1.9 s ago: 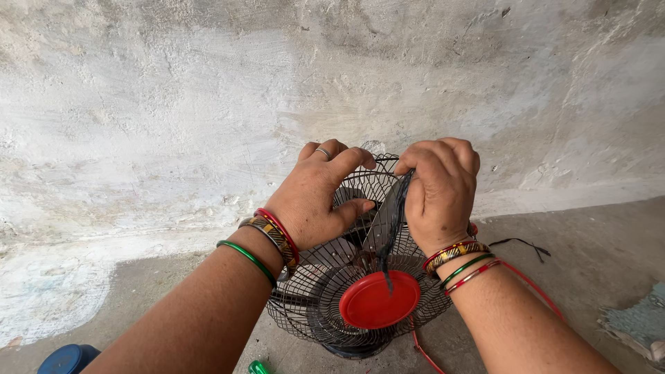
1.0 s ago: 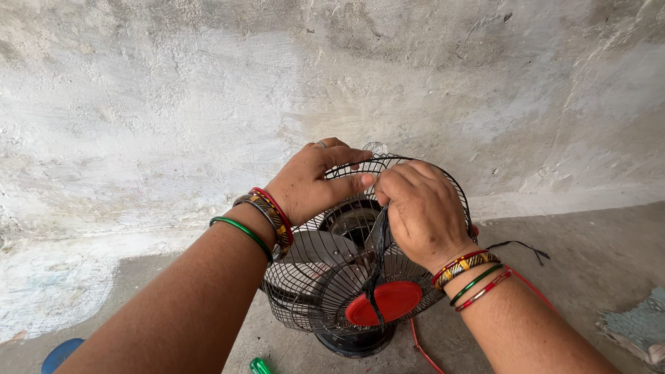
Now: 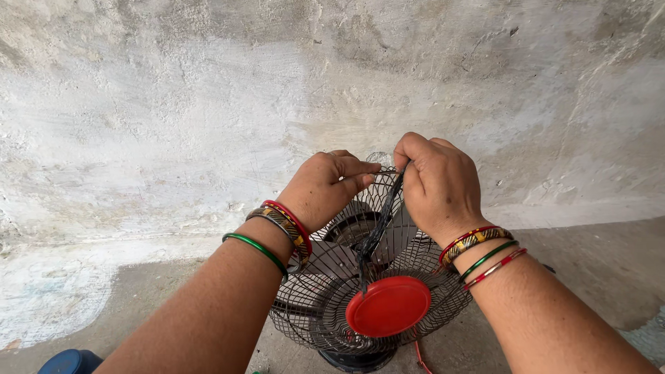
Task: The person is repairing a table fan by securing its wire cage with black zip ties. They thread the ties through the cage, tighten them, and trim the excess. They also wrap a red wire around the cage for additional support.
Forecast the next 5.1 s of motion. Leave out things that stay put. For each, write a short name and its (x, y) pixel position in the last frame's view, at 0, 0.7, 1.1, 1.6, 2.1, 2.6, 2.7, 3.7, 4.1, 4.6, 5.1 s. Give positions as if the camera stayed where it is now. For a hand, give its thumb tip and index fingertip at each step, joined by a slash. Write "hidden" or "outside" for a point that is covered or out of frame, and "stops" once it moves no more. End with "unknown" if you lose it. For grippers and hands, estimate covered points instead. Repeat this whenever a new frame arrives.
black plastic tie strip: (389, 208) (386, 198) (436, 169) hidden hidden hidden hidden (475, 201) (467, 186) (457, 167) (426, 118)
left hand: (373, 180)/(380, 169) (368, 182)/(375, 176) (365, 178)/(361, 175) (363, 175)/(351, 171) (394, 191)/(363, 164) (397, 238)/(365, 159) (398, 233)/(367, 158) (403, 187)/(373, 156) (397, 236)/(375, 155) (394, 233)/(373, 160) (389, 233)/(369, 158)
right hand: (415, 163)/(403, 164) (417, 158)/(404, 161) (462, 140)/(437, 142) (411, 175)/(406, 168) (402, 172)/(405, 193) (394, 170)/(402, 183) (393, 189)/(399, 180) (429, 159)/(423, 167) (424, 159)/(419, 163) (441, 181)/(420, 144) (447, 112)/(447, 100)

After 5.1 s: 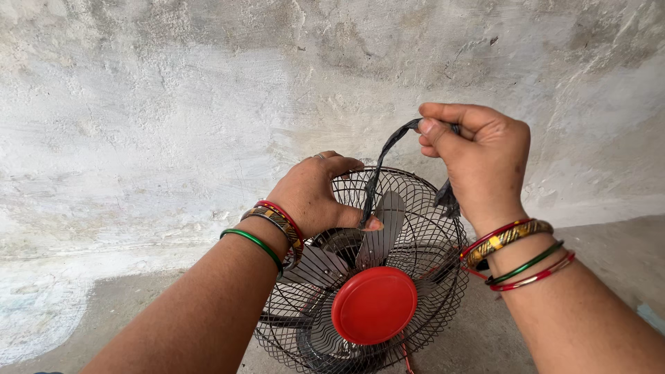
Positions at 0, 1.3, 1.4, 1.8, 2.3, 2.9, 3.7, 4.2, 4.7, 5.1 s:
black plastic tie strip: (407, 127) (391, 182) (389, 180) (416, 193) (389, 173) (441, 211) (397, 170) (409, 217) (458, 190) (388, 159)
right hand: (427, 121)/(427, 110) (383, 171)/(377, 170) (380, 170)/(372, 162) (393, 151)/(388, 146) (382, 160)/(371, 155) (400, 165)/(402, 160) (412, 156)/(404, 160) (375, 170)/(382, 165) (392, 137)/(393, 138) (392, 144)/(392, 147)

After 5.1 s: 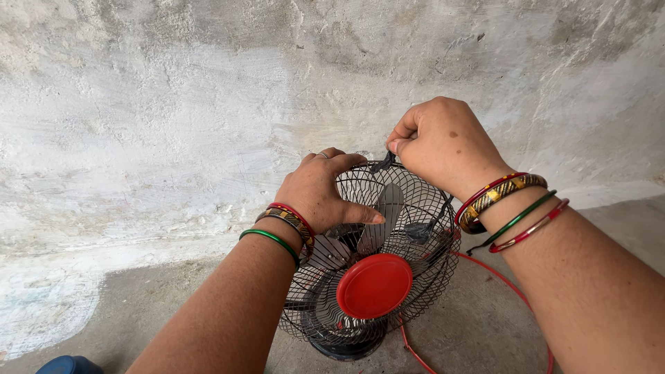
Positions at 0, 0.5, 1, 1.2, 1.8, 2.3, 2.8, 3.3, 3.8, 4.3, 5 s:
black plastic tie strip: (390, 158) (379, 171) (375, 176) (377, 176) (424, 226) (429, 248) (427, 238) (429, 225) (430, 212) (405, 166) (369, 175)
left hand: (380, 232)/(363, 162) (379, 231)/(362, 162) (379, 233)/(360, 163) (379, 233)/(362, 162) (372, 177)/(360, 166) (383, 215)/(360, 164) (381, 216)/(360, 151) (372, 204)/(370, 171) (371, 200)/(367, 169) (374, 201)/(369, 170) (385, 210)/(354, 147)
right hand: (394, 143)/(393, 146) (382, 156)/(387, 157) (375, 164)/(378, 164) (376, 167)/(374, 157) (371, 165)/(375, 168) (372, 168)/(369, 152) (375, 162)/(369, 139) (375, 157)/(379, 135) (354, 148)/(368, 150) (348, 157)/(384, 158) (381, 174)/(372, 163)

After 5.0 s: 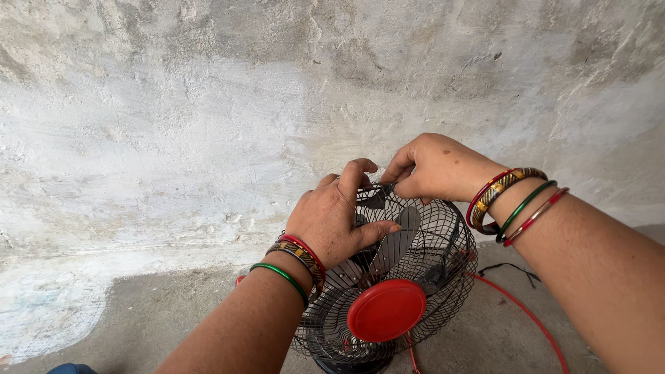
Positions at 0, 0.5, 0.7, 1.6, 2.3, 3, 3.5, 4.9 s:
black wire fan cage with red center cap: (381, 283) (379, 282) (378, 282) (372, 282) stops
left hand: (401, 230)/(371, 166) (396, 231)/(369, 168) (397, 234)/(370, 167) (348, 176)/(356, 173) (356, 190)/(366, 180) (353, 193)/(369, 186) (350, 166)/(337, 177) (345, 192)/(354, 185)
right hand: (397, 193)/(387, 182) (390, 200)/(388, 184) (387, 196)/(386, 185) (385, 197)/(388, 191) stops

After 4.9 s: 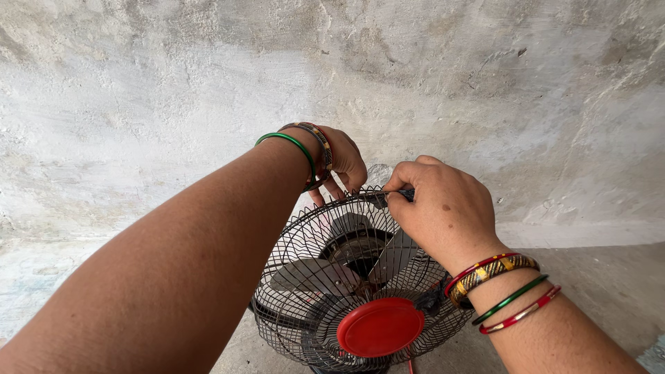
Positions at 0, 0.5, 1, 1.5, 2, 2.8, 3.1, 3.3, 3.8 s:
black wire fan cage with red center cap: (369, 292) (370, 292) (362, 292) (359, 301) (366, 299) (362, 301) (362, 301) (370, 294) (373, 296)
black plastic tie strip: (404, 194) (404, 195) (400, 191) (396, 192) (392, 197) (372, 220) (373, 198) (385, 182) (386, 205)
left hand: (349, 191)/(360, 184) (350, 191)/(357, 188) (350, 175)/(352, 156) (366, 156)/(345, 133) (363, 146)/(358, 126) (398, 141)/(406, 138) (375, 143)/(396, 109) (386, 202)/(392, 176) (386, 187)/(383, 187)
right hand: (392, 202)/(394, 196) (390, 201)/(394, 193) (391, 202)/(395, 197) (394, 200)/(396, 191) (414, 199)/(404, 182) (372, 192)/(376, 191) (378, 184)/(376, 184) (388, 175)/(387, 174) (392, 159)/(398, 152)

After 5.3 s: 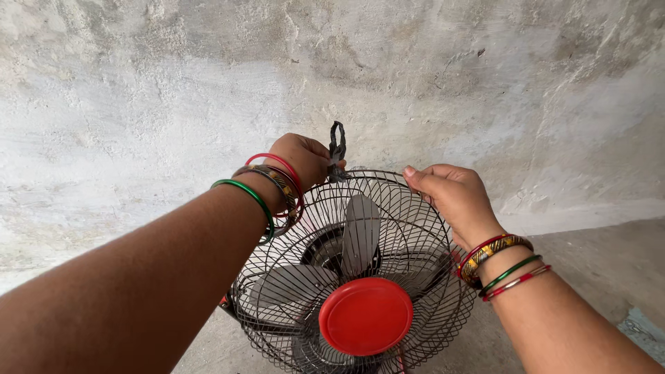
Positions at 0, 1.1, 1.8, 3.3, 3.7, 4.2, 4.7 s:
black wire fan cage with red center cap: (359, 283) (359, 293) (361, 293) (365, 292) (341, 278) (358, 297) (362, 297)
black plastic tie strip: (337, 152) (320, 155) (373, 152) (302, 171) (276, 174) (297, 180) (300, 170)
left hand: (333, 164)/(334, 169) (322, 155)/(319, 163) (340, 171)/(348, 169) (332, 164)/(331, 163) (312, 158)/(309, 156) (329, 165)/(325, 162) (327, 155)/(323, 158)
right hand: (407, 174)/(409, 193) (335, 182)/(336, 178) (359, 144)/(361, 155) (343, 167)/(344, 164) (320, 180)/(320, 169) (334, 185)/(337, 183) (342, 163)/(343, 166)

